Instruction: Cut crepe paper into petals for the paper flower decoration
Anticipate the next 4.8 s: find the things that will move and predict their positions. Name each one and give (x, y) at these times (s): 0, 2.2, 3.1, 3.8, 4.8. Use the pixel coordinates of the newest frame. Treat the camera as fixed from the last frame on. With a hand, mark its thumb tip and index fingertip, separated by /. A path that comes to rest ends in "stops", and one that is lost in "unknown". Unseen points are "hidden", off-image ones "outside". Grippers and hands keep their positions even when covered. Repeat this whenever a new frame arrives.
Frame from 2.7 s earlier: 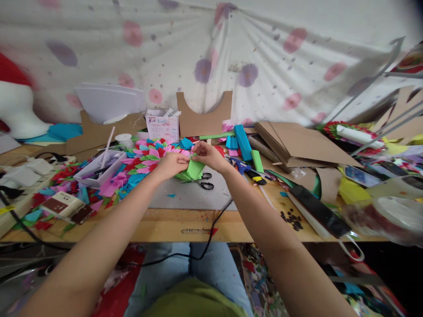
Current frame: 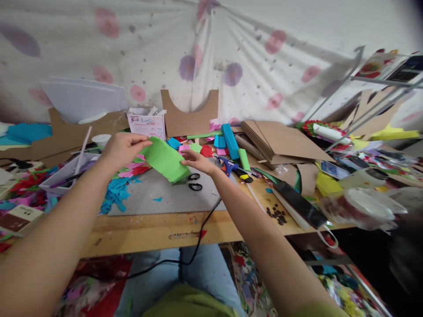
green crepe paper strip: (165, 160) (180, 168) (175, 162) (182, 162) (181, 166)
right hand: (180, 164)/(179, 154) (210, 170)/(207, 165) (207, 160)/(209, 157) (213, 152)/(215, 149) (201, 152)/(197, 141)

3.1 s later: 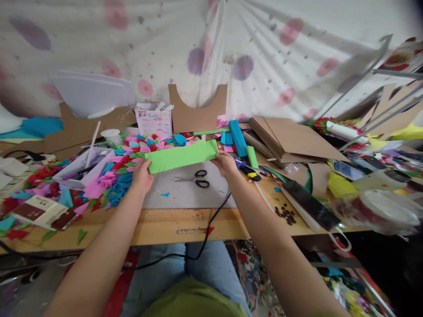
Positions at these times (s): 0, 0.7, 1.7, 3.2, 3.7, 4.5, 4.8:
green crepe paper strip: (182, 157) (189, 157) (188, 161) (179, 170) (177, 168) (188, 161) (189, 162)
left hand: (152, 159)/(151, 159) (163, 168)/(160, 169) (174, 174)/(176, 172) (179, 168)/(169, 148) (173, 162)/(165, 146) (183, 171)/(178, 164) (186, 173)/(185, 172)
right hand: (215, 155)/(217, 153) (221, 148)/(223, 145) (208, 148)/(205, 136) (184, 167)/(178, 166) (186, 169)/(177, 165) (190, 151)/(191, 148) (191, 150)/(193, 148)

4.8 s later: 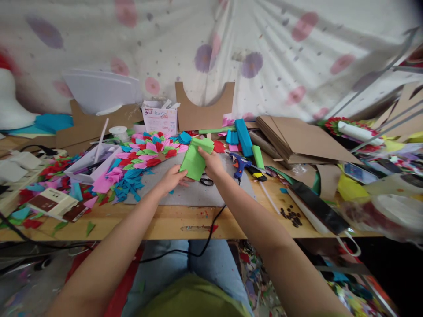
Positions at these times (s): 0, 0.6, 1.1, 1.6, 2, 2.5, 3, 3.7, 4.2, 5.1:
green crepe paper strip: (195, 160) (192, 163) (187, 168) (189, 162) (189, 162) (188, 157) (184, 162) (197, 159) stops
left hand: (191, 171)/(190, 169) (194, 163)/(195, 159) (190, 163)/(193, 159) (191, 158)/(192, 155) (190, 160)/(191, 160) (186, 156)/(186, 159) (181, 159)/(177, 152) (191, 160)/(187, 159) (188, 159)/(185, 161) (191, 153)/(192, 152)
right hand: (198, 147)/(199, 146) (190, 158)/(186, 156) (203, 170)/(181, 171) (199, 162)/(190, 150) (190, 156)/(188, 159) (187, 159)/(191, 158) (196, 168)/(199, 164) (208, 159)/(210, 158) (209, 158)/(210, 157) (207, 155)/(209, 155)

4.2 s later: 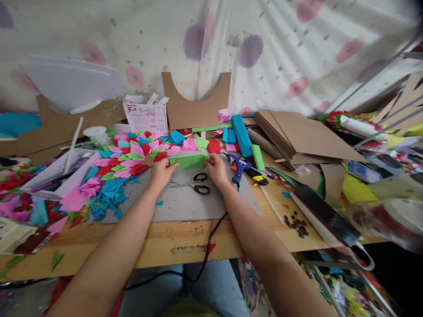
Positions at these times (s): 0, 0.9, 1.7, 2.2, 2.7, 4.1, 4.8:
green crepe paper strip: (188, 161) (190, 163) (197, 174) (187, 162) (205, 158) (195, 160) (198, 160)
left hand: (179, 165)/(176, 166) (181, 159)/(182, 157) (198, 170)/(194, 170) (174, 158)/(172, 159) (189, 164)/(190, 159) (172, 169)/(169, 164) (186, 185)/(189, 165)
right hand: (203, 162)/(205, 160) (200, 160)/(203, 159) (195, 172)/(197, 169) (203, 162)/(206, 161) (204, 161)/(205, 160) (219, 133)/(220, 132) (213, 127)/(208, 127)

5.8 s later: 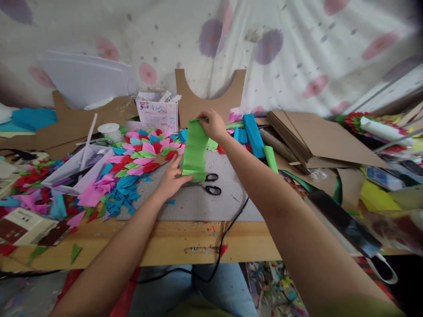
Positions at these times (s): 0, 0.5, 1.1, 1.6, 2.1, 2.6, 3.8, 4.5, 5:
left hand: (191, 176)/(186, 182) (195, 181)/(195, 183) (189, 170)/(187, 177) (190, 169)/(187, 173) (191, 169)/(186, 169) (190, 169)/(186, 165) (189, 176)/(195, 168) stops
right hand: (201, 119)/(197, 119) (204, 131)/(200, 130) (197, 135)/(194, 134) (197, 137)/(194, 135) (196, 135)/(196, 129) (196, 172)/(190, 170) (203, 162)/(208, 153) (200, 159)/(207, 146) (194, 158)/(198, 156)

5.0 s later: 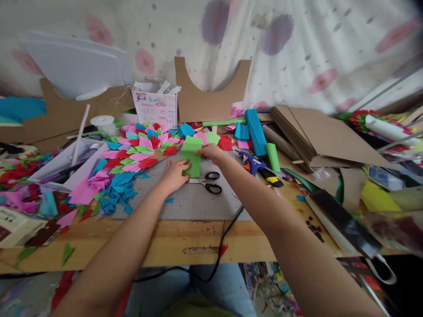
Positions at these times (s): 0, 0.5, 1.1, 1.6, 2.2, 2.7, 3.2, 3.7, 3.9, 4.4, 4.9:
green crepe paper strip: (192, 156) (189, 153) (190, 156) (190, 158) (185, 155) (182, 157) (186, 161) stops
left hand: (188, 175)/(194, 166) (188, 174)/(194, 166) (188, 173)/(191, 154) (192, 157)/(192, 156) (184, 153)/(183, 151) (181, 151)/(179, 149) (181, 150)/(183, 151) (181, 151)/(182, 152) (183, 152)/(184, 154) (185, 154)/(184, 157) (189, 156)/(188, 153)
right hand: (194, 155)/(197, 153) (196, 166)/(192, 147) (198, 163)/(201, 145) (198, 154)/(205, 134) (187, 159)/(190, 156) (193, 154)/(195, 142) (194, 157)/(189, 154) (194, 158)/(195, 155) (194, 157)/(195, 154) (194, 156)/(200, 149) (192, 156)/(200, 150)

